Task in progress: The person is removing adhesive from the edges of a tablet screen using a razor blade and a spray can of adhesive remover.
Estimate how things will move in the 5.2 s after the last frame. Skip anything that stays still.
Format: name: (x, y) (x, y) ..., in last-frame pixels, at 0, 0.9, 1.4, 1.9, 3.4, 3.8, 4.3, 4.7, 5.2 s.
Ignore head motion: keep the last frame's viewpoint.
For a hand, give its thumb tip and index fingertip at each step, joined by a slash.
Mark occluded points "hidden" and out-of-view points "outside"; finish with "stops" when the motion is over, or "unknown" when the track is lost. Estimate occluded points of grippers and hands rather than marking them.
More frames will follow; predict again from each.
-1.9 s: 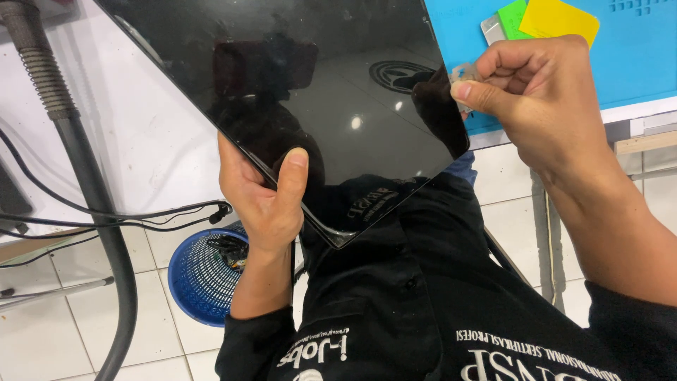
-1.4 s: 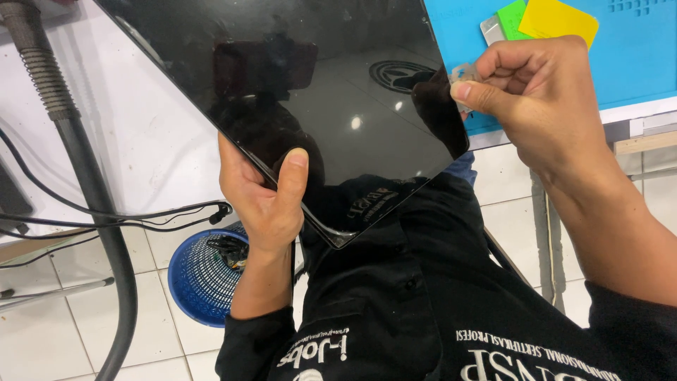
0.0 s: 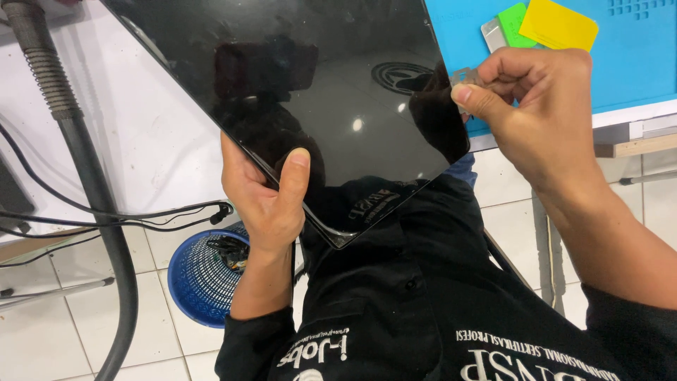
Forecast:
black tablet: (304, 81) (304, 81) (302, 79) (300, 76) (336, 55) (333, 64) (342, 70) (345, 75) (345, 75)
double-edge razor blade: (464, 88) (463, 85) (464, 86) (505, 57) (484, 89) (481, 87) (484, 94) (503, 83) (485, 69)
left hand: (300, 148)/(249, 95) (299, 146)/(250, 94) (300, 145)/(248, 94) (293, 141)/(248, 91) (286, 73)/(274, 33) (293, 79)/(236, 69) (290, 88)/(241, 75) (290, 91)/(272, 82) (417, 146)/(418, 148)
right hand: (450, 88)/(472, 101) (450, 90)/(466, 97) (454, 90)/(472, 101) (495, 65)/(510, 76) (563, 60)/(570, 42) (508, 97)/(486, 73) (504, 106)/(479, 67) (503, 76)/(522, 67) (463, 80)/(478, 68)

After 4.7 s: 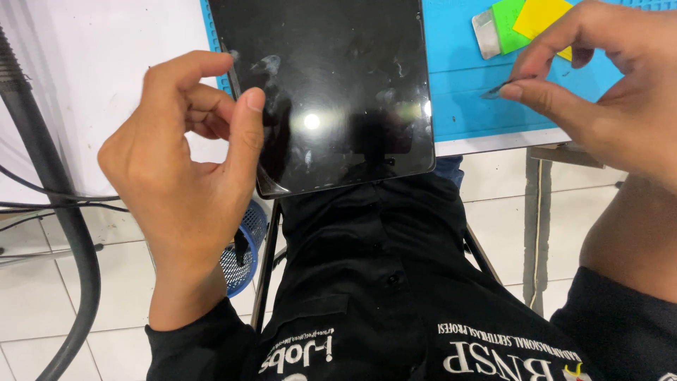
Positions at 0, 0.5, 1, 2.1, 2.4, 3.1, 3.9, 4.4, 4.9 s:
double-edge razor blade: (501, 88) (483, 71) (466, 101) (462, 94) (460, 93) (461, 93) (463, 94) (463, 88) (467, 101)
left hand: (254, 85)/(231, 74) (396, 156)/(398, 157) (390, 151)/(396, 150) (389, 150)/(394, 151) (389, 150)/(396, 152) (391, 151)/(397, 151) (391, 148)/(400, 148) (394, 149)/(396, 153) (392, 149)/(399, 148)
right hand: (501, 81)/(523, 73) (456, 83)/(473, 71) (458, 92)/(467, 118) (457, 95)/(471, 123) (454, 97)/(468, 128) (453, 96)/(468, 126) (453, 93)/(472, 123) (449, 89)/(472, 123) (444, 90)/(468, 121)

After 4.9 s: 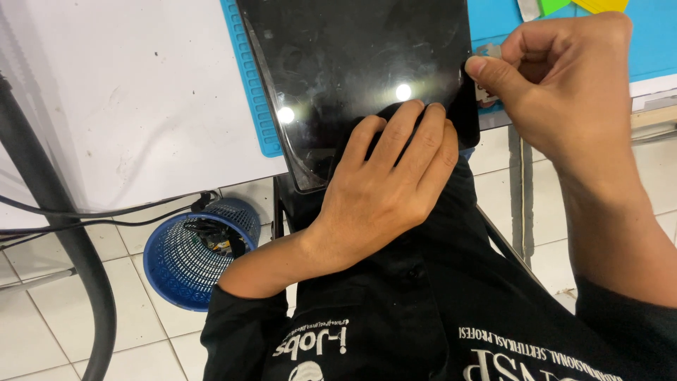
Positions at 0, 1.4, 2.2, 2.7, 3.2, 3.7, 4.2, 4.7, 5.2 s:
double-edge razor blade: (487, 70) (488, 67) (485, 68) (484, 71) (519, 48) (554, 34) (526, 54) (482, 72) (483, 61)
left hand: (435, 123)/(441, 122) (438, 124)/(440, 125) (435, 122)/(443, 124) (431, 122)/(442, 124) (436, 119)/(446, 122) (443, 96)/(476, 68) (462, 123)/(477, 107) (430, 112)/(442, 101) (422, 116)/(435, 103)
right hand: (465, 60)/(495, 90) (471, 66)/(501, 91) (467, 66)/(509, 95) (466, 70)/(505, 97) (494, 57)/(538, 81) (537, 40)/(557, 55) (513, 62)/(526, 65) (486, 67)/(496, 92) (493, 69)/(498, 89)

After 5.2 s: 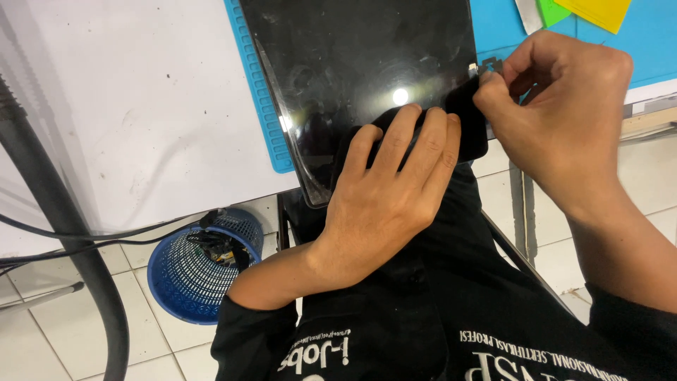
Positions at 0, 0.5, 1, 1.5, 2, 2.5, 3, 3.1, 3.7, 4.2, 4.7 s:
left hand: (433, 130)/(446, 117) (436, 126)/(445, 117) (437, 124)/(446, 117) (434, 125)/(447, 117) (434, 123)/(449, 116) (434, 123)/(448, 116) (433, 125)/(448, 117) (433, 126)/(449, 116) (432, 125)/(448, 117) (432, 125)/(447, 117) (445, 123)/(462, 107)
right hand: (498, 80)/(504, 99) (487, 77)/(501, 100) (485, 79)/(507, 102) (478, 74)/(501, 99) (476, 74)/(508, 100) (476, 73)/(507, 102) (476, 75)/(507, 100) (476, 74)/(509, 100) (477, 74)/(520, 99) (478, 74)/(521, 101) (477, 72)/(514, 104)

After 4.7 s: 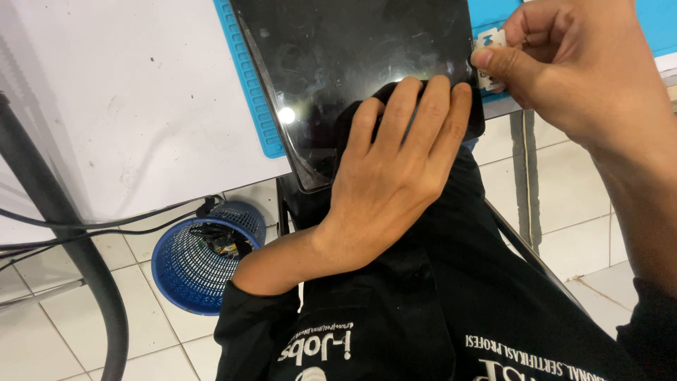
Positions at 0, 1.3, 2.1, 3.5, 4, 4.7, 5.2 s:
green spray can: hidden hidden (596, 75) (630, 53) hidden hidden hidden
left hand: (439, 103)/(456, 85) (428, 108)/(491, 62) (443, 118)/(490, 67) (429, 119)/(492, 70) (430, 116)/(489, 69) (440, 122)/(485, 67) (441, 118)/(483, 66)
right hand: (473, 50)/(511, 82) outside (546, 136)/(521, 57) (594, 100)/(580, 35) unknown

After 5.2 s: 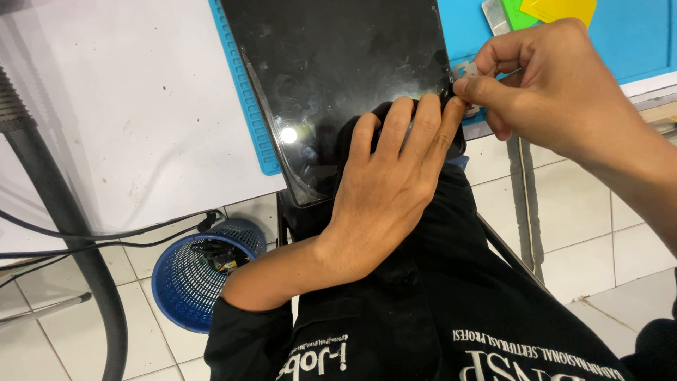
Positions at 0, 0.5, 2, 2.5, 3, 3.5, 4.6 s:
left hand: (424, 135)/(458, 89) (428, 135)/(455, 94) (430, 131)/(455, 94) (430, 133)/(455, 94) (428, 131)/(455, 94) (428, 132)/(454, 96) (416, 133)/(435, 114)

